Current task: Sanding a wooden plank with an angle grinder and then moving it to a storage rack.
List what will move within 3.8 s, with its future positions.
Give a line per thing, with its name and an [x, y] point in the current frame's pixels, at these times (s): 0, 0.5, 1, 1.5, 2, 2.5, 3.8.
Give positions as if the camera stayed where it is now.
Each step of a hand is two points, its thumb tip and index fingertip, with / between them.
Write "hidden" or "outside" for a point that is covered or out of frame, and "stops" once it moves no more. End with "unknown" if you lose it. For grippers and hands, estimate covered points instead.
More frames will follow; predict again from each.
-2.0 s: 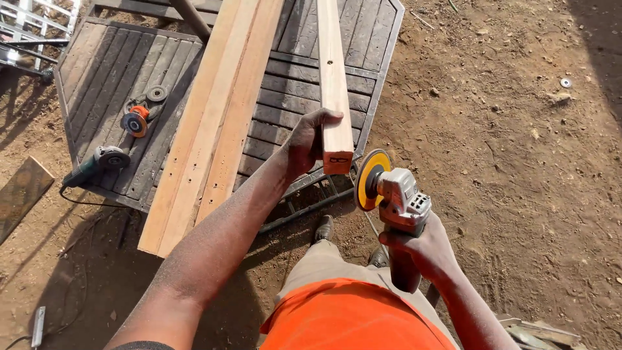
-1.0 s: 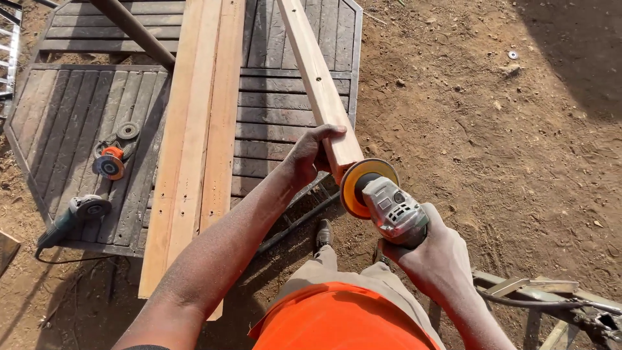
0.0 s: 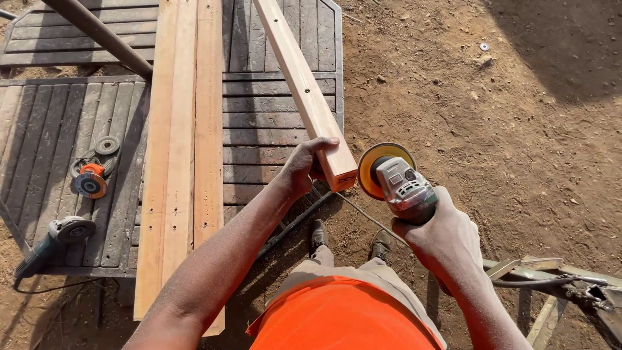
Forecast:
pale wooden plank: [297, 73] [299, 67] [309, 45] [321, 32] [317, 22] [316, 31] [312, 30]
green angle grinder with yellow-backed sanding disc: [412, 201] [436, 215] [436, 221] [407, 208] [414, 192] [415, 227] [395, 206]
left hand: [339, 143]/[337, 150] [311, 116]/[334, 117] [327, 94]/[360, 93] [355, 79]/[379, 80] [359, 83]/[370, 88] [365, 93]/[373, 94] [372, 93]/[376, 100]
right hand: [394, 222]/[425, 208] [410, 237]/[425, 219] [408, 234]/[441, 219] [393, 225]/[422, 202] [395, 209]/[431, 187] [398, 242]/[423, 223] [383, 211]/[412, 199]

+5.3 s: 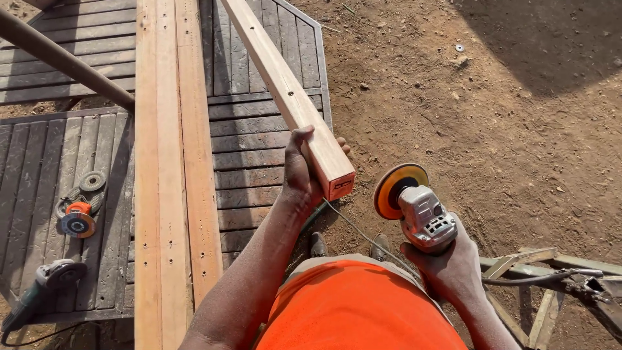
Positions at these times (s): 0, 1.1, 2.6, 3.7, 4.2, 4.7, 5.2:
pale wooden plank: [278, 76] [280, 96] [273, 97] [244, 121] [232, 85] stops
green angle grinder with yellow-backed sanding disc: [431, 230] [395, 219] [392, 237] [404, 197] [415, 158] [457, 161] [485, 166]
left hand: [309, 132]/[327, 130] [298, 124]/[304, 126] [276, 135]/[315, 118] [274, 216]/[258, 231] [370, 231]/[361, 213] [430, 234]/[420, 230] [514, 227]/[497, 228]
right hand: [404, 249]/[431, 218] [374, 243]/[388, 222] [377, 262]/[381, 232] [375, 216]/[398, 203] [395, 155]/[399, 156] [437, 153]/[436, 155] [460, 174]/[450, 174]

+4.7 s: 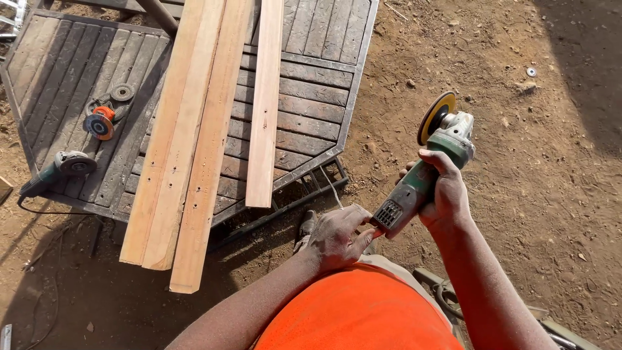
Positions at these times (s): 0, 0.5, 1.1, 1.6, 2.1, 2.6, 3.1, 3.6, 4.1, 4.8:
green angle grinder with yellow-backed sanding disc: [432, 167] [462, 181] [465, 95] outside outside outside outside outside outside outside
left hand: [378, 229]/[371, 222] [455, 246]/[443, 243] [460, 162]/[451, 157] [468, 69]/[460, 72] [542, 6]/[517, 11] outside outside outside outside outside
right hand: [415, 153]/[418, 157] [429, 180]/[423, 179] [448, 102]/[438, 109] [456, 10]/[446, 25] outside outside outside outside outside outside

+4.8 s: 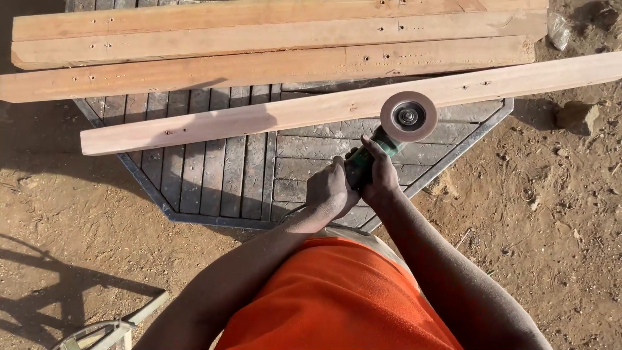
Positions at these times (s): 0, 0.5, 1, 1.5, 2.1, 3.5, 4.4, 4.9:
green angle grinder with yellow-backed sanding disc: [379, 148] [355, 166] [338, 180] [347, 175] [352, 172] [341, 173] stops
left hand: [353, 189]/[342, 172] [326, 213]/[315, 195] [305, 228]/[297, 210] [316, 229]/[307, 209] [331, 214]/[320, 198] [325, 207]/[316, 181] [301, 186]/[271, 162] [306, 175]/[271, 152]
right hand: [362, 134]/[355, 146] [331, 160]/[330, 169] [314, 176]/[316, 182] [322, 174]/[325, 180] [331, 176]/[335, 182] [341, 190]/[345, 198] [325, 212]/[323, 186] [374, 145]/[382, 104]

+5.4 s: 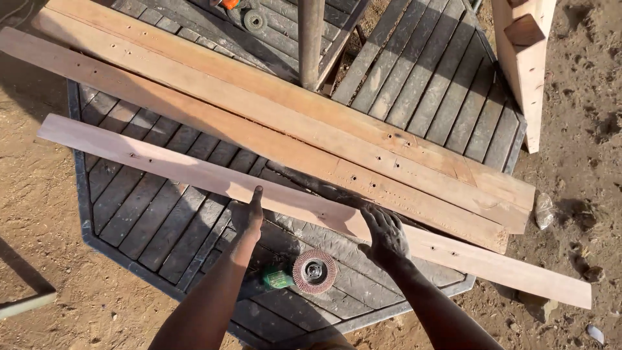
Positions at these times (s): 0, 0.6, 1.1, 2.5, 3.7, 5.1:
pale wooden plank: [319, 211] [321, 217] [316, 223] [422, 323] outside outside
left hand: [263, 190]/[247, 206] [270, 176]/[249, 195] [217, 194]/[229, 192] outside outside outside
right hand: [359, 249]/[361, 208] [356, 247]/[358, 218] [358, 261]/[362, 228] outside outside outside

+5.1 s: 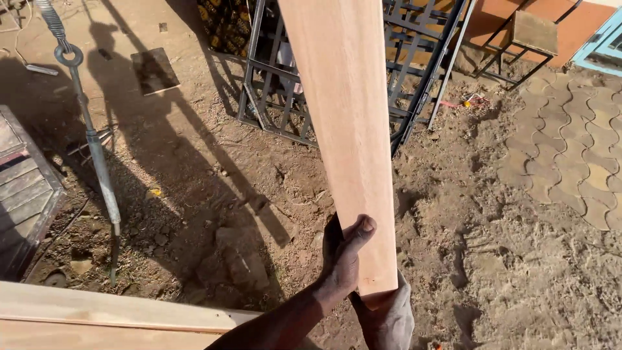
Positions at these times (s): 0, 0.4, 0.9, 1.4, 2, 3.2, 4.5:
pale wooden plank: [352, 146] [414, 57] [426, 22] [445, 11] outside [410, 5] [406, 33]
left hand: [374, 222]/[372, 230] [427, 105]/[415, 110] [428, 52]/[415, 47] [434, 35]/[423, 33] [420, 41]/[413, 45] [400, 43]/[393, 51] [396, 114]/[392, 119]
right hand: [348, 293]/[397, 272] [387, 186]/[414, 172] [399, 112]/[413, 101] [404, 104]/[408, 98] [421, 37]/[424, 40] [403, 35]/[407, 35] [404, 125]/[403, 127]

